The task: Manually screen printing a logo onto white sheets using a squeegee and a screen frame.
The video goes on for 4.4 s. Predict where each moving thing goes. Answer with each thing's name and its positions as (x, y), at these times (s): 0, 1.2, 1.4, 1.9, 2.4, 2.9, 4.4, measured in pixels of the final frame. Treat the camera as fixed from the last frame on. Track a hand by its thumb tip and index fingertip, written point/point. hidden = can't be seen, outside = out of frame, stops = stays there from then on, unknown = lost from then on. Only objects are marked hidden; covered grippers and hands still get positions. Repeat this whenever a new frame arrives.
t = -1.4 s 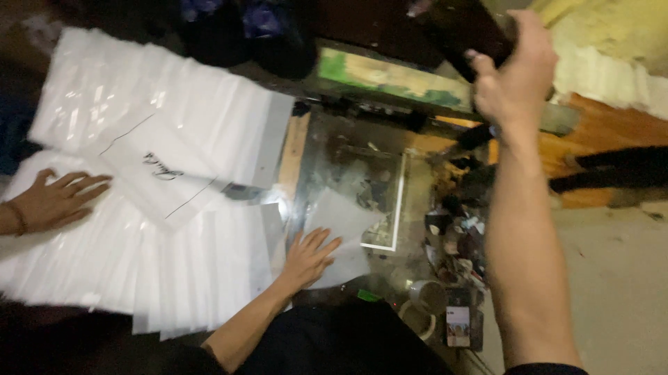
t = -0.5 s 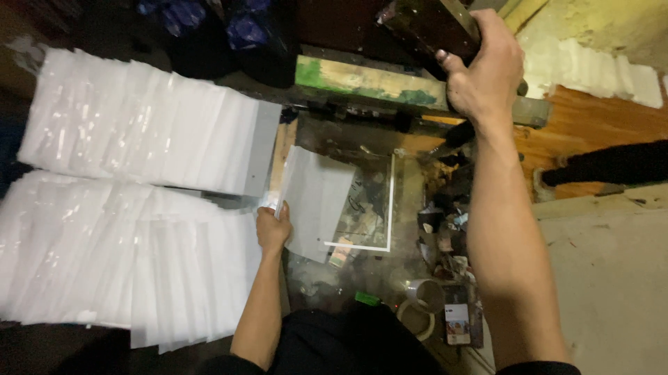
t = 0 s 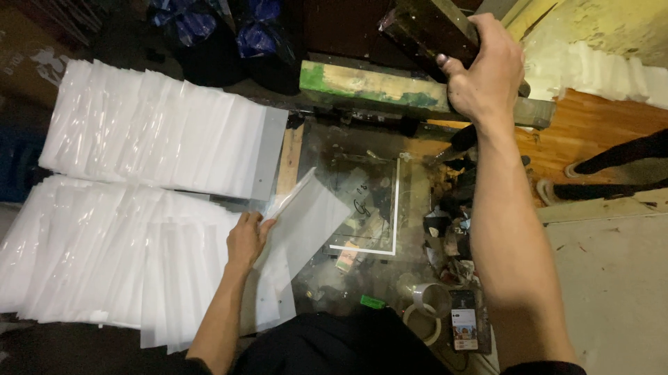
wooden squeegee: (444, 40) (440, 42) (441, 36) (433, 36) (429, 40) (433, 36) (428, 27)
wooden screen printing frame: (423, 96) (422, 102) (417, 100) (410, 97) (408, 100) (410, 99) (405, 91)
translucent white plastic sheet: (305, 224) (363, 185) (354, 197) stops
left hand: (275, 220)/(260, 225) (324, 196)/(320, 213) (332, 206)/(316, 205) (347, 229)/(342, 199) (354, 228)/(346, 196) (353, 234)/(347, 199) (358, 182)/(347, 155)
right hand: (440, 55)/(464, 28) (440, 63)/(462, 34) (435, 63)/(459, 34) (429, 61)/(451, 31) (431, 64)/(450, 35) (429, 61)/(453, 32) (428, 54)/(449, 25)

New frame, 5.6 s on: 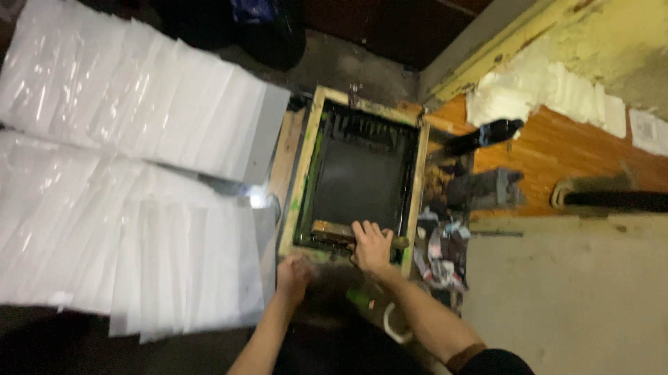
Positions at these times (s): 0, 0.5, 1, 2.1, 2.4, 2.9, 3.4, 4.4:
wooden squeegee: (358, 235) (371, 151) (485, 110) (504, 44) (492, 50) (493, 40) (435, 161) (363, 232)
wooden screen printing frame: (358, 179) (359, 189) (428, 138) (458, 99) (448, 108) (448, 98) (394, 152) (361, 188)
translucent white plastic sheet: hidden hidden hidden (288, 255) (351, 202) (355, 192) (360, 222) hidden
left hand: (301, 255)/(303, 253) (302, 258)/(305, 258) (317, 188)/(312, 180) (295, 269)/(302, 249) (371, 218)/(368, 194) (374, 205)/(373, 181) (335, 219)/(313, 193) (307, 261)/(298, 238)
right hand: (356, 245)/(355, 224) (365, 167)/(368, 145) (485, 149)/(504, 107) (502, 59)/(537, 29) (490, 74)/(522, 44) (490, 62)/(523, 36) (449, 180)/(459, 164) (365, 247)/(358, 218)

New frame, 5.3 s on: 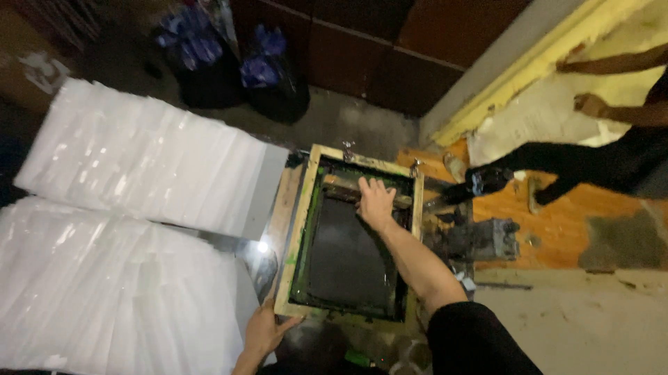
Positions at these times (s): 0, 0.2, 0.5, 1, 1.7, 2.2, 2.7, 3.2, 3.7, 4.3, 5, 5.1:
wooden squeegee: (365, 192) (367, 198) (395, 264) (462, 148) (472, 108) (470, 116) (458, 120) (456, 125) (484, 146) (370, 191) (359, 282) (353, 287)
wooden screen printing frame: (355, 240) (355, 240) (369, 226) (413, 189) (428, 159) (434, 163) (417, 169) (419, 169) (427, 180) (352, 235) (352, 230) (352, 230)
translucent white plastic sheet: hidden hidden hidden (355, 247) (145, 241) (145, 241) hidden hidden hidden hidden hidden hidden
translucent white plastic sheet: hidden hidden hidden hidden hidden (323, 293) (354, 243) (356, 256) stops
left hand: (301, 315)/(277, 290) (303, 315)/(284, 295) (318, 293)/(302, 273) (317, 252)/(312, 257) (210, 306)/(181, 285) (334, 308)/(341, 287) (371, 261)/(372, 238) (404, 289)/(416, 280) (364, 367)/(356, 358) (299, 313)/(292, 310) (297, 312)/(280, 308) (295, 309)/(277, 290)
right hand: (358, 211)/(360, 185) (365, 211)/(364, 190) (405, 281)/(405, 258) (470, 182)/(485, 150) (480, 130)/(510, 105) (470, 134)/(496, 108) (463, 144)/(487, 122) (462, 145)/(488, 121) (471, 167)/(494, 146) (365, 204)/(368, 186) (355, 299)/(357, 274) (351, 296)/(352, 278)

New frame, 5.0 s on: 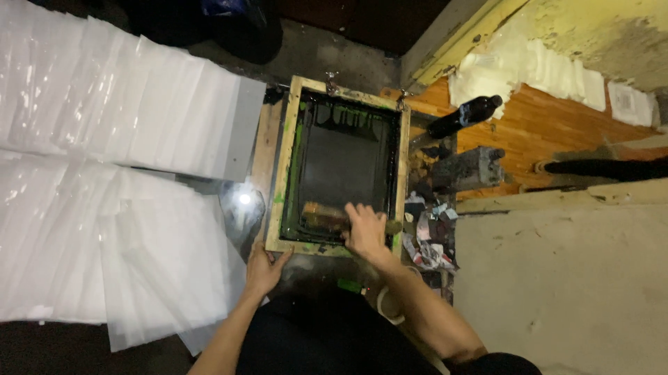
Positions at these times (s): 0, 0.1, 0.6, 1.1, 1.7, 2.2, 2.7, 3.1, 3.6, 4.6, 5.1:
wooden squeegee: (350, 220) (344, 225) (354, 134) (437, 111) (468, 27) outside (455, 11) (456, 26) (461, 22) (363, 106) (345, 222)
wooden screen printing frame: (341, 169) (341, 168) (341, 174) (386, 128) (417, 93) (404, 68) (411, 76) (420, 86) (420, 81) (341, 177) (340, 169)
translucent white plastic sheet: (352, 185) (352, 185) (352, 185) (352, 185) (339, 187) (142, 171) (129, 174) (129, 174) (129, 174) (129, 174) hidden
translucent white plastic sheet: hidden hidden hidden hidden hidden hidden (228, 261) (333, 199) (342, 180) hidden hidden
left hand: (290, 250)/(272, 248) (288, 247)/(268, 232) (290, 250)/(268, 255) (302, 179)/(298, 167) (299, 212)/(294, 212) (120, 212)/(114, 216) (252, 272)/(253, 250) (360, 220)/(361, 195) (369, 199)/(368, 174) (293, 249)/(282, 238) (292, 250)/(282, 239)
right hand: (346, 236)/(347, 212) (342, 234)/(342, 216) (348, 151)/(350, 126) (446, 146)/(457, 113) (471, 66)/(492, 25) (469, 39)/(475, 36) unknown

